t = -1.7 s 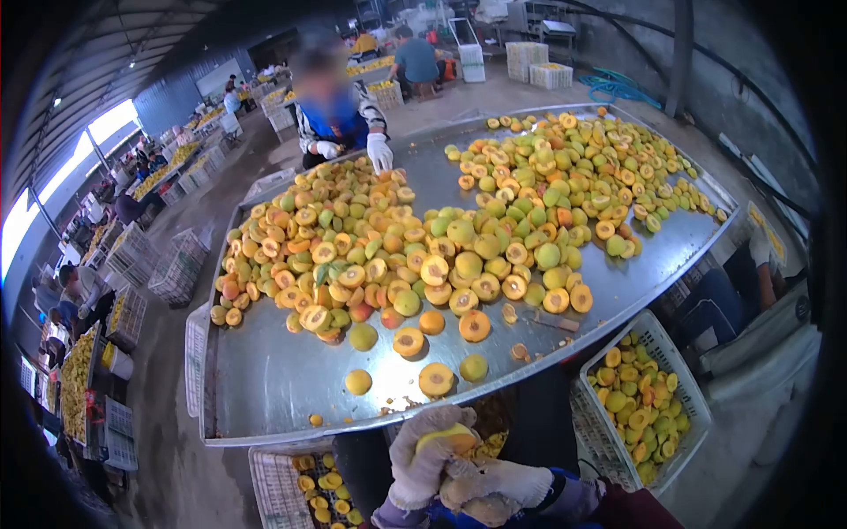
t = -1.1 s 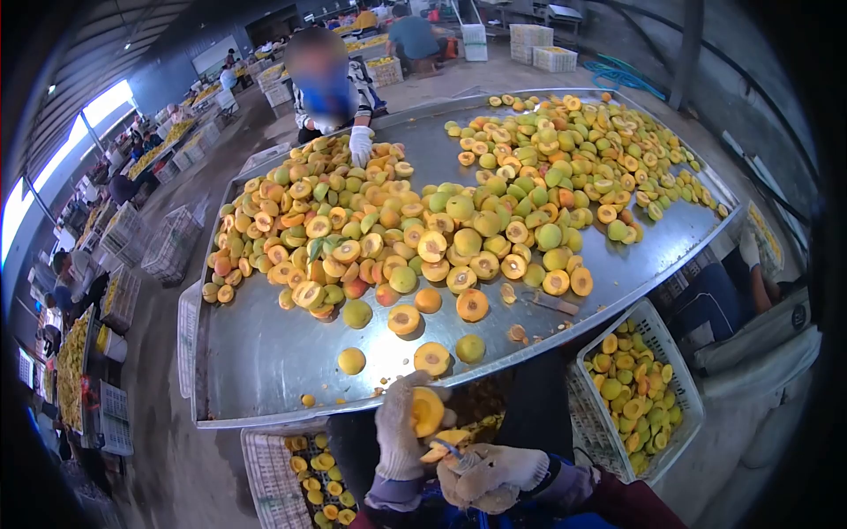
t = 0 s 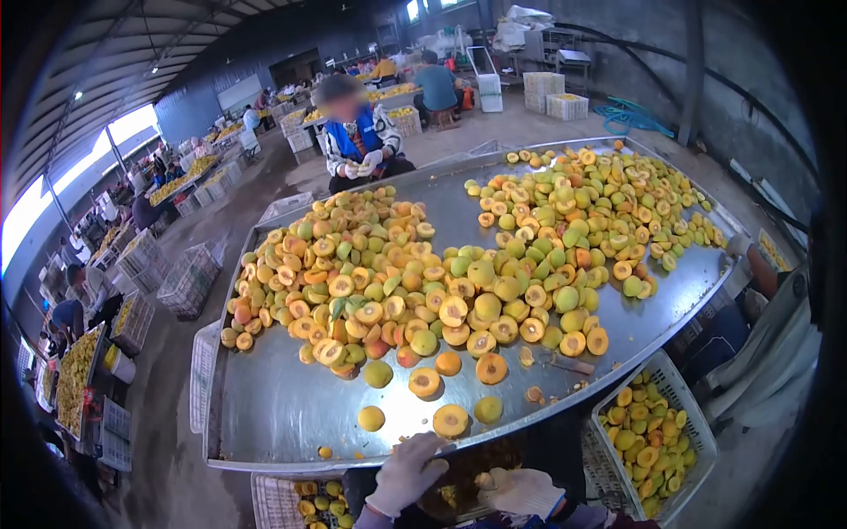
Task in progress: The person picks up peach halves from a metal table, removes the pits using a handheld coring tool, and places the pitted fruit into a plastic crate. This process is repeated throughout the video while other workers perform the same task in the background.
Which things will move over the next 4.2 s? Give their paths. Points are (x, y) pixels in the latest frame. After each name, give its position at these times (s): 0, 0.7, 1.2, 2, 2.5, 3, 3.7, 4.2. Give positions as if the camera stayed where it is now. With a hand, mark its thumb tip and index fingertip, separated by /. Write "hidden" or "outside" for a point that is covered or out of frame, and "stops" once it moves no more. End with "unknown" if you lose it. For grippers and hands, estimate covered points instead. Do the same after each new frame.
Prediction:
small yellow peach half: (371, 418) (416, 452) (441, 469) (454, 463) (444, 481) (473, 484) hidden hidden
metal coring tool with wrapped handle: (482, 483) (452, 476) (459, 484) (460, 481) (464, 490) (468, 500) (471, 502) (473, 487)
left hand: (442, 460)/(435, 440) (384, 433)/(417, 424) (415, 456)/(429, 439) (440, 474)/(443, 442) (472, 467)/(475, 453) (454, 477)/(476, 465) (457, 501)/(447, 471) (457, 494)/(456, 476)
right hand: (478, 501)/(489, 488) (445, 497)/(456, 483) (444, 499)/(456, 481) (448, 504)/(451, 498) (463, 517)/(463, 527) outside (464, 519)/(472, 519) (466, 507)/(469, 495)

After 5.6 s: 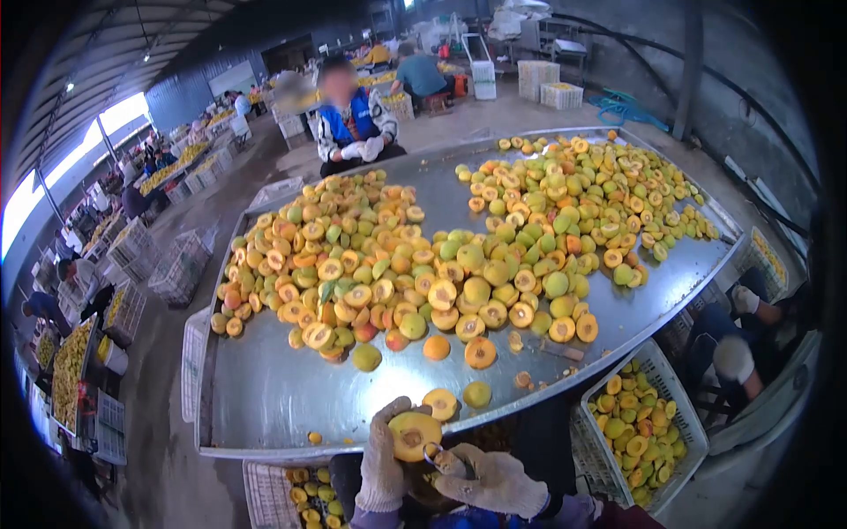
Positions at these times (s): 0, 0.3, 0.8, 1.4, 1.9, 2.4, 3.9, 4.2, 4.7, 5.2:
yellow peach half: (414, 435) (413, 451) (430, 460) (429, 456) (446, 458) (458, 459) hidden hidden hidden hidden
large orange peach half: (480, 353) (480, 353) (480, 353) (480, 353) (480, 353) (480, 353) (480, 353) (480, 353) (474, 371) (430, 424)
metal coring tool with wrapped handle: (447, 462) (443, 469) (446, 476) (457, 474) hidden hidden (470, 468) (475, 465) (486, 454) (477, 458)
left hand: (373, 425)/(403, 405) (366, 434)/(410, 420) (399, 442)/(431, 428) (439, 457)/(419, 429) (463, 451)/(453, 433) (477, 455)/(466, 434) (336, 467)/(322, 458) (459, 387)/(445, 365) (477, 376)/(461, 360) (437, 420)/(433, 402)
right hand: (440, 484)/(447, 461) (427, 490)/(448, 465) (434, 494)/(456, 471) (440, 497)/(442, 476) (460, 501)/(459, 509) (463, 501)/(459, 510) (465, 491)/(469, 493) (470, 481)/(484, 487) (481, 466)/(490, 473) (465, 479)/(480, 456)

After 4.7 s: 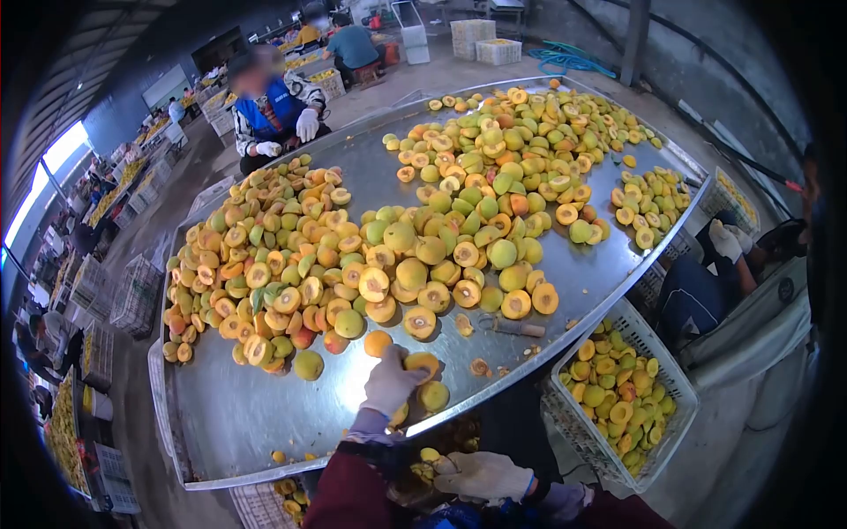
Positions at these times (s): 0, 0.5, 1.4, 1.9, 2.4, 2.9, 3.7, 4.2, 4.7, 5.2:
large orange peach half: (421, 366) (374, 441) (395, 478) (402, 480) (388, 480) (390, 487) (395, 487) (402, 501) (399, 497) (408, 499)
metal coring tool with wrapped handle: (443, 464) (428, 477) (424, 496) (427, 497) (437, 490) (419, 502) (426, 502) (431, 506) stops
left hand: (424, 374)/(403, 357) (375, 441)/(372, 417) (354, 471)/(382, 442) (378, 479)/(381, 443) (396, 490)/(385, 450) (362, 494)/(375, 458) (343, 495)/(390, 448) (363, 500)/(402, 459) (351, 469)/(419, 461) (379, 482)/(417, 464)
right hand: (439, 480)/(454, 482) (419, 501)/(433, 472) (407, 520)/(415, 498) (410, 520)/(408, 510) (420, 507)/(430, 485) (409, 520)/(418, 501) (419, 522)/(422, 506) (418, 526)/(429, 504) stops

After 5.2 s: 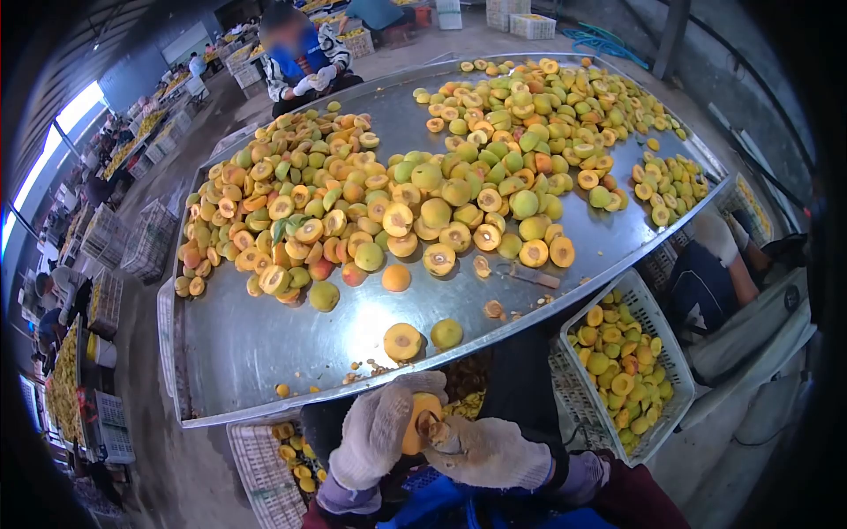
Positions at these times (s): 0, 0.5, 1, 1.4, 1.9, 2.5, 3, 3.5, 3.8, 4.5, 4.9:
large orange peach half: (421, 422) (419, 410) (411, 412) (403, 409) (410, 415) (401, 391) (384, 387) (397, 379) (388, 380) (373, 413) (371, 421)
metal coring tool with wrapped handle: (443, 436) (446, 422) (441, 427) (439, 429) (436, 428) (429, 415) (458, 310) stops
metal coring tool with dark handle: (533, 275) (533, 275) (533, 275) (533, 275) (533, 275) (533, 275) (533, 275) (509, 308) (489, 335) (410, 422) (413, 437)
left hand: (397, 392)/(433, 384) (440, 437)/(396, 377) (390, 382)/(422, 369) (365, 397)/(395, 374) (391, 423)/(389, 380) (370, 368)/(396, 356) (350, 366)/(374, 358) (373, 367)/(388, 356) (355, 367)/(379, 352) (331, 411)/(356, 375) (337, 427)/(354, 384)
right hand: (426, 460)/(440, 439) (431, 449)/(438, 431) (430, 454)/(428, 444) (429, 453)/(430, 439) (426, 451)/(431, 438) (427, 434)/(427, 425) (471, 295)/(483, 283) (523, 273)/(527, 267) (476, 347)/(464, 338) (398, 442)/(407, 400) (399, 458)/(413, 424)

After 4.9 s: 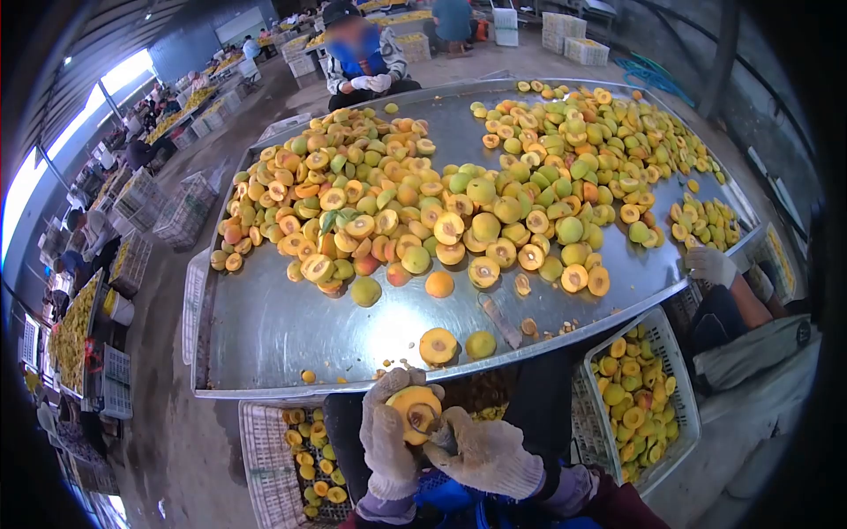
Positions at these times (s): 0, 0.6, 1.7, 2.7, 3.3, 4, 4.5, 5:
large orange peach half: (414, 414) (414, 414) (444, 415) (418, 410) (427, 412) (445, 408) (443, 411) (434, 412)
metal coring tool with dark handle: (442, 436) (440, 437) (473, 433) (449, 433) (458, 438) (468, 427) (471, 426) (462, 434)
left hand: (383, 416)/(401, 377) (381, 404)/(403, 372) (460, 418)/(437, 375) (409, 407)/(412, 377) (417, 415)/(416, 382) (433, 388)/(444, 372) (436, 398)/(446, 371) (392, 401)/(427, 373)
right hand: (426, 454)/(444, 424) (422, 457)/(442, 433) (449, 458)/(448, 452) (436, 452)/(455, 434) (433, 459)/(437, 450) (446, 447)/(461, 458) (455, 450)/(466, 456) (451, 451)/(468, 428)

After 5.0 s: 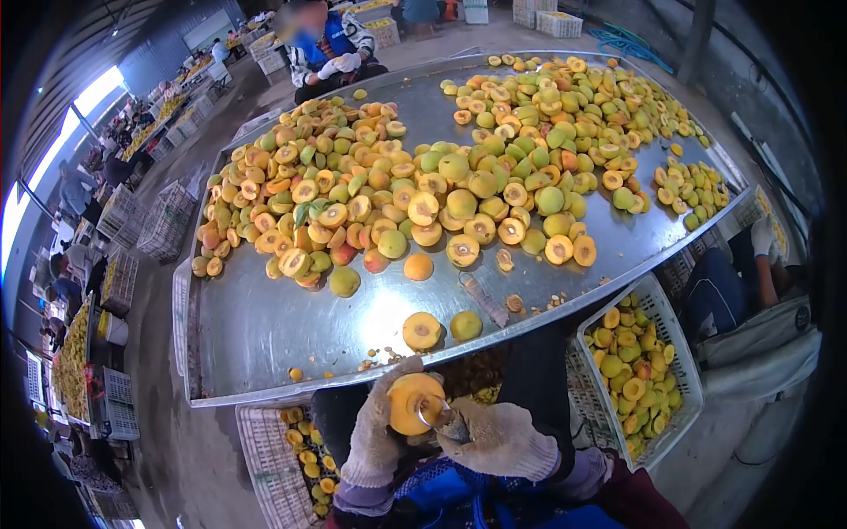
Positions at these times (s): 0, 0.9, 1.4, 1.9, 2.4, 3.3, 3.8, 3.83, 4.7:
large orange peach half: (416, 403) (422, 409) (421, 392) (437, 419) (427, 412) (435, 392) (312, 409) (302, 415) hidden
metal coring tool with dark handle: (449, 423) (447, 423) (452, 423) hidden hidden (448, 420) (457, 407) (455, 407) hidden
left hand: (367, 396)/(406, 362) (400, 379)/(431, 371) (440, 387)/(420, 360) (452, 421)/(461, 378) (444, 408)/(445, 375) (385, 365)/(429, 348) (286, 399)/(298, 385) (278, 404)/(289, 392) (416, 348)/(401, 322)
right hand: (439, 442)/(454, 417) (436, 445)/(446, 419) (432, 452)/(441, 453) (469, 476)/(484, 488) (457, 457)/(463, 472) (441, 447)/(442, 455) (449, 438)/(457, 443) (446, 437)/(455, 442) (453, 393)/(458, 378)

